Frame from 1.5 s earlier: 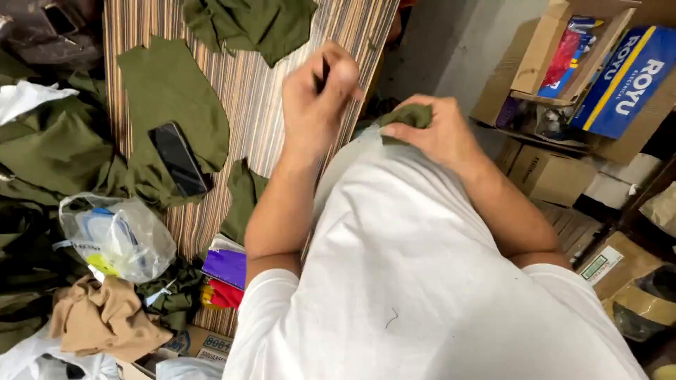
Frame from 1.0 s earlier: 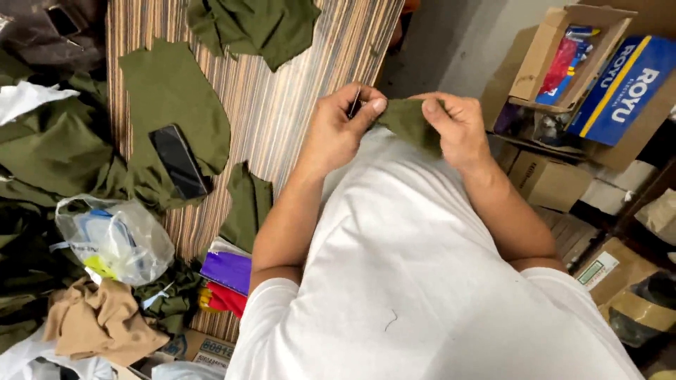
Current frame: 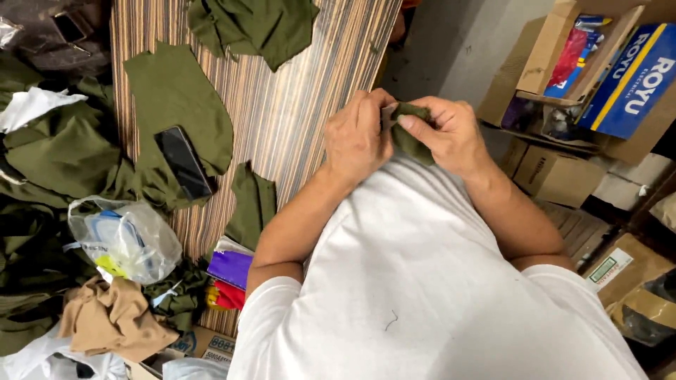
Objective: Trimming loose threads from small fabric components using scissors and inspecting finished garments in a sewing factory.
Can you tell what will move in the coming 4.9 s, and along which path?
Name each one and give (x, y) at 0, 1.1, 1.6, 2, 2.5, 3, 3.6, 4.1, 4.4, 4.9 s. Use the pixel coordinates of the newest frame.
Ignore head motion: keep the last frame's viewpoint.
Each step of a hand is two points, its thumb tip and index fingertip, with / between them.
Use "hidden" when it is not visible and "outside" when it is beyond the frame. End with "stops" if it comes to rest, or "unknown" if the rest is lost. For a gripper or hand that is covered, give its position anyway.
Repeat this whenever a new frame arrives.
olive green fabric panel: (412, 132) (423, 149) (433, 144) (420, 142) (439, 119) (412, 126) (421, 121) (435, 150) (438, 167) (521, 116)
thread snips: (384, 118) (368, 128) (362, 141) (354, 118) (348, 114) (357, 101) (295, 75) (402, 129) (394, 146) (334, 94)
left hand: (387, 105)/(390, 101) (393, 127)/(393, 137) (387, 148)/(386, 151) (366, 97)/(371, 102) (373, 108)/(371, 119) (397, 105)/(391, 106) (278, 24)/(316, 25) (419, 136)/(419, 127) (416, 155)/(396, 163) (366, 78)/(363, 100)
right hand: (405, 119)/(401, 117) (419, 133)/(423, 141) (431, 131)/(429, 138) (413, 109)/(412, 128) (447, 77)/(429, 90) (405, 118)/(419, 114) (413, 104)/(416, 100) (427, 140)/(423, 137) (426, 157)/(420, 160) (530, 80)/(521, 78)

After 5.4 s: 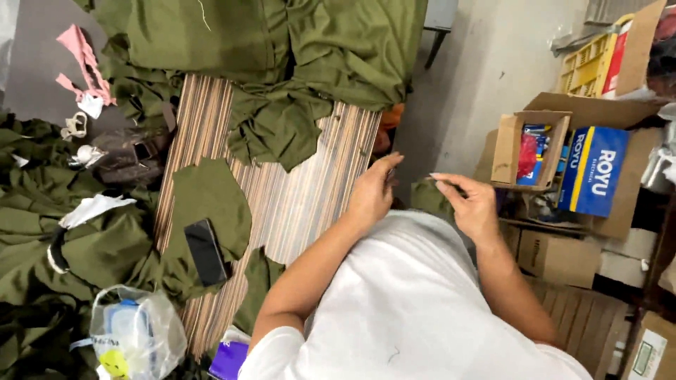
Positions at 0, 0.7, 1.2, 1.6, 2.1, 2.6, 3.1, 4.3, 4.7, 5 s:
olive green fabric panel: (431, 198) (471, 165) (669, 11) outside outside outside outside outside outside outside
thread snips: (375, 169) (429, 144) hidden hidden hidden outside outside outside outside outside
left hand: (390, 177)/(402, 158) (453, 143)/(450, 141) outside outside outside outside outside outside outside outside
right hand: (436, 181)/(433, 177) (485, 142)/(479, 139) outside outside outside outside outside outside outside outside

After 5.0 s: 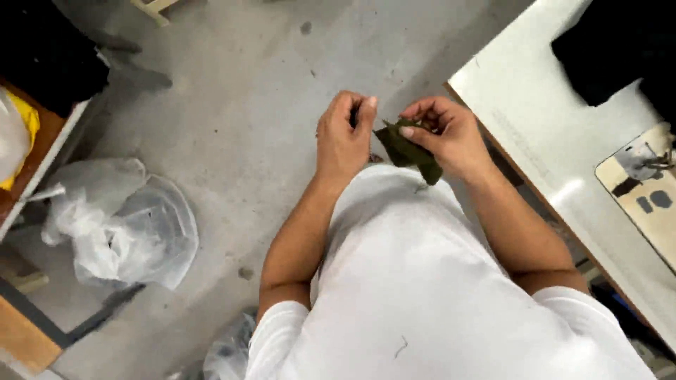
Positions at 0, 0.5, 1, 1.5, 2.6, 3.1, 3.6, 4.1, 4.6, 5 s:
olive green fabric panel: (408, 149) outside outside outside outside outside outside (169, 3) (104, 225) (215, 322)
thread snips: (354, 116) outside outside outside hidden hidden hidden (130, 32) (140, 289) outside
left hand: (370, 96)/(364, 117) outside outside outside outside outside outside (130, 7)/(130, 8) (126, 283)/(119, 280) outside
right hand: (402, 133)/(405, 114) outside outside outside outside outside outside (171, 17)/outside (80, 175)/(90, 175) (170, 285)/(175, 283)

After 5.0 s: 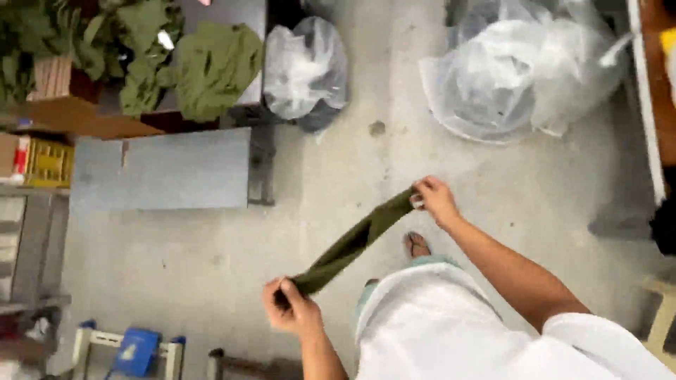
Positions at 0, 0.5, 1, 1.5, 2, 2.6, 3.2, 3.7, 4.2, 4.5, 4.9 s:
olive green fabric panel: (355, 241) (237, 280) (132, 279) (30, 296) outside outside outside outside outside outside outside
thread snips: (281, 300) (202, 297) (95, 296) (1, 310) outside outside outside outside outside outside outside
left hand: (282, 283)/(286, 282) (205, 280)/(206, 278) (100, 283)/(97, 282) outside/(12, 298) outside outside outside outside outside outside outside
right hand: (417, 182)/(415, 187) (337, 201)/(338, 206) (118, 290)/(120, 284) outside/(2, 300) outside outside outside outside outside outside outside

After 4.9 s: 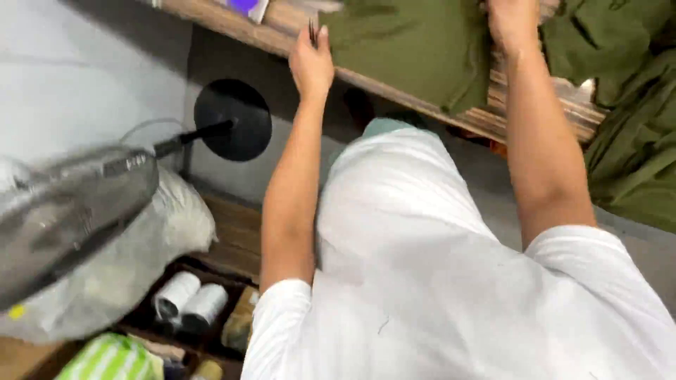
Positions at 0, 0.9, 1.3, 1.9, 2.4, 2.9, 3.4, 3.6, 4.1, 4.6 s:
olive green fabric panel: (414, 47) outside outside outside outside outside outside stops
thread snips: (313, 34) outside outside outside outside outside outside outside (384, 37) (377, 41)
left hand: (323, 28)/(318, 37) outside outside outside outside outside outside outside (390, 42)/(392, 28) (377, 48)/(390, 28)

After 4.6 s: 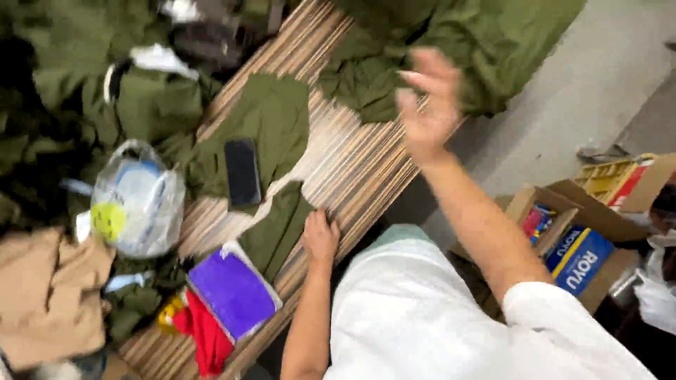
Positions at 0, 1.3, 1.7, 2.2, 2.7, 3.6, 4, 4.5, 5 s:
thread snips: (330, 218) (367, 162) (350, 168) (340, 190) (340, 189) (362, 179) (358, 193) (340, 215) (334, 212)
small folded olive fabric piece: hidden (388, 147) (381, 164) (370, 161) (369, 172) (366, 145) (392, 171) (365, 187) (362, 220)
left hand: (334, 220)/(326, 207) (376, 154)/(376, 147) (360, 159)/(362, 163) (352, 181)/(348, 189) (347, 181)/(340, 185) (372, 171)/(369, 166) (372, 184)/(362, 174) (360, 208)/(357, 203) (350, 212)/(345, 202)
right hand: (417, 100)/(416, 84) (394, 122)/(387, 124) (383, 147)/(375, 137) (388, 142)/(391, 128) (371, 151)/(375, 147) (381, 160)/(387, 156) (390, 176)/(397, 171) (379, 194)/(370, 190) (368, 204)/(366, 191)

